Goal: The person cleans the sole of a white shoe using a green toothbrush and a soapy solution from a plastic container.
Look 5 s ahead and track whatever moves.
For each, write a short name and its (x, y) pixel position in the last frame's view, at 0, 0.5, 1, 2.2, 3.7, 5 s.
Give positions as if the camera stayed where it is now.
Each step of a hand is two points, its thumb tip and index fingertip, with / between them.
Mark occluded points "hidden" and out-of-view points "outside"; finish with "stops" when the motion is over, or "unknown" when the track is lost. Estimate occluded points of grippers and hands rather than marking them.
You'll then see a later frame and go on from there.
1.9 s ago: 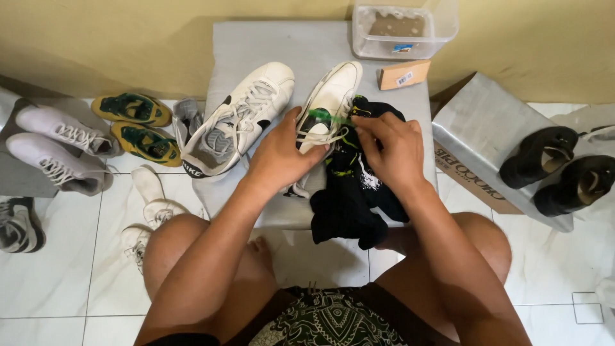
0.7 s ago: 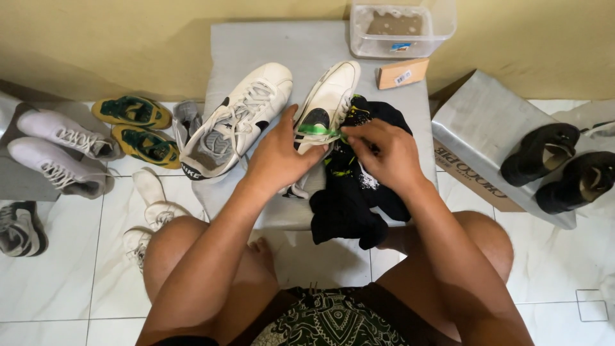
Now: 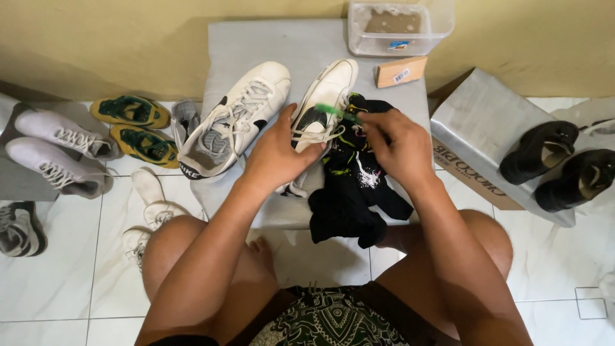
green toothbrush: (345, 115) (337, 127) (344, 114) (351, 106) (337, 119) (346, 107)
right hand: (367, 128)/(360, 118) (359, 137)/(353, 130) (364, 130)/(358, 119) (369, 121)/(360, 106) (363, 129)/(348, 118) (369, 124)/(356, 107)

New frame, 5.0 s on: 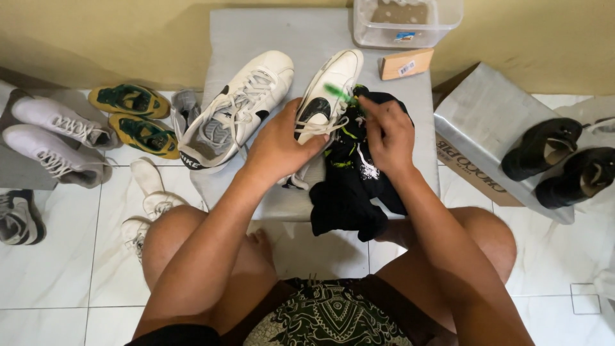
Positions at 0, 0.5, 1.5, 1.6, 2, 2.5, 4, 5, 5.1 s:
green toothbrush: (350, 99) (337, 116) (343, 108) (352, 96) (340, 112) (352, 99) (353, 96) (349, 97) (339, 111)
right hand: (373, 116)/(360, 99) (364, 124)/(348, 113) (370, 121)/(353, 106) (375, 115)/(361, 98) (367, 122)/(352, 110) (375, 115)/(362, 99) (375, 116)/(361, 97) (374, 113)/(359, 97) (368, 122)/(351, 109)

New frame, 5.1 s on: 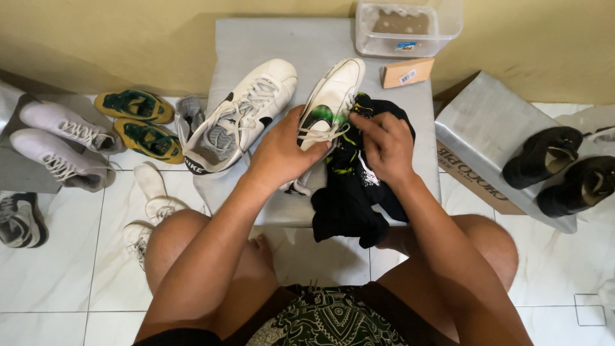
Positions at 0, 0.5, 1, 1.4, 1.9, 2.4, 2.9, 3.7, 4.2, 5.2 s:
green toothbrush: (341, 118) (348, 108) (339, 119) (340, 120) (350, 108) (345, 115) (346, 115) (355, 105) (357, 108) (348, 122)
right hand: (369, 129)/(353, 116) (374, 122)/(359, 106) (368, 129)/(351, 118) (367, 129)/(352, 117) (374, 123)/(359, 109) (371, 126)/(356, 113) (367, 127)/(357, 113) (376, 123)/(365, 107) (376, 123)/(365, 109) (369, 128)/(358, 121)

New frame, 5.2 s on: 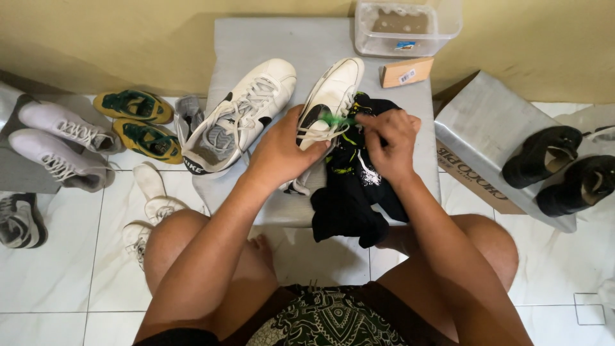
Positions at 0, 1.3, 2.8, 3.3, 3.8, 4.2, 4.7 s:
green toothbrush: (347, 121) (337, 123) (336, 119) (337, 118) (354, 103) (343, 117) (363, 99)
right hand: (368, 127)/(357, 121) (365, 131)/(349, 122) (365, 128)/(347, 119) (365, 129)/(347, 117) (380, 118)/(364, 103) (367, 127)/(356, 116) (381, 113)/(373, 102)

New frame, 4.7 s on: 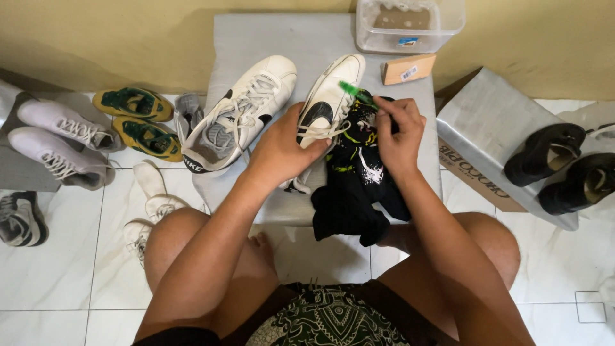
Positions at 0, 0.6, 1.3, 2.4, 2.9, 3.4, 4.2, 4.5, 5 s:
white sneaker with black swoosh: (321, 116) (321, 116) (325, 119) (330, 133) (329, 133) (334, 120) (331, 99) stops
green toothbrush: (364, 98) (421, 32) outside (341, 132) (350, 135) (341, 127) (360, 82) (349, 90) (365, 84)
left hand: (331, 140)/(307, 105) (333, 140)/(309, 102) (327, 145)/(304, 104) (328, 158)/(307, 119) (330, 158)/(307, 124) (326, 150)/(311, 117) (320, 144)/(303, 88) (323, 148)/(297, 93) (321, 145)/(296, 95)
right hand: (382, 112)/(374, 100) (436, 57)/(430, 39) (479, 23)/outside (376, 160)/(356, 142) (382, 164)/(362, 144) (376, 151)/(354, 133) (387, 113)/(373, 92) (373, 116)/(358, 96) (386, 107)/(373, 92)

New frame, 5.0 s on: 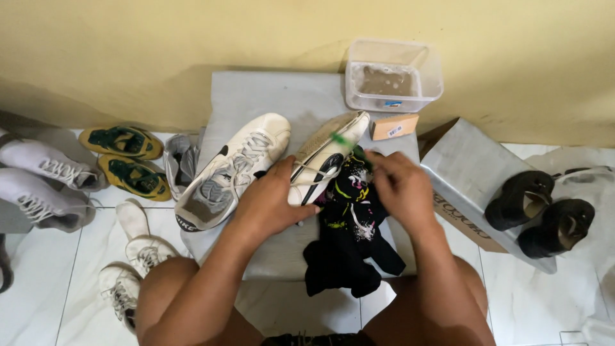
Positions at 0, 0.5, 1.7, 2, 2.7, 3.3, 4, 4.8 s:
white sneaker with black swoosh: (322, 163) (319, 162) (320, 164) (322, 164) (323, 161) (320, 162) (322, 159) (309, 138)
green toothbrush: (357, 149) (346, 152) (360, 145) (329, 159) (330, 160) (327, 163) (395, 88) (411, 94)
left hand: (316, 210)/(292, 159) (316, 210)/(292, 158) (316, 213)/(293, 160) (314, 212)/(293, 159) (316, 213)/(294, 158) (316, 213)/(293, 159) (322, 211)/(297, 152) (329, 248)/(329, 163)
right hand: (377, 171)/(364, 157) (370, 173)/(358, 161) (384, 151)/(375, 145) (353, 162)/(345, 159) (352, 159)/(345, 156) (351, 165)/(342, 160) (420, 109)/(421, 106) (467, 111)/(448, 111)

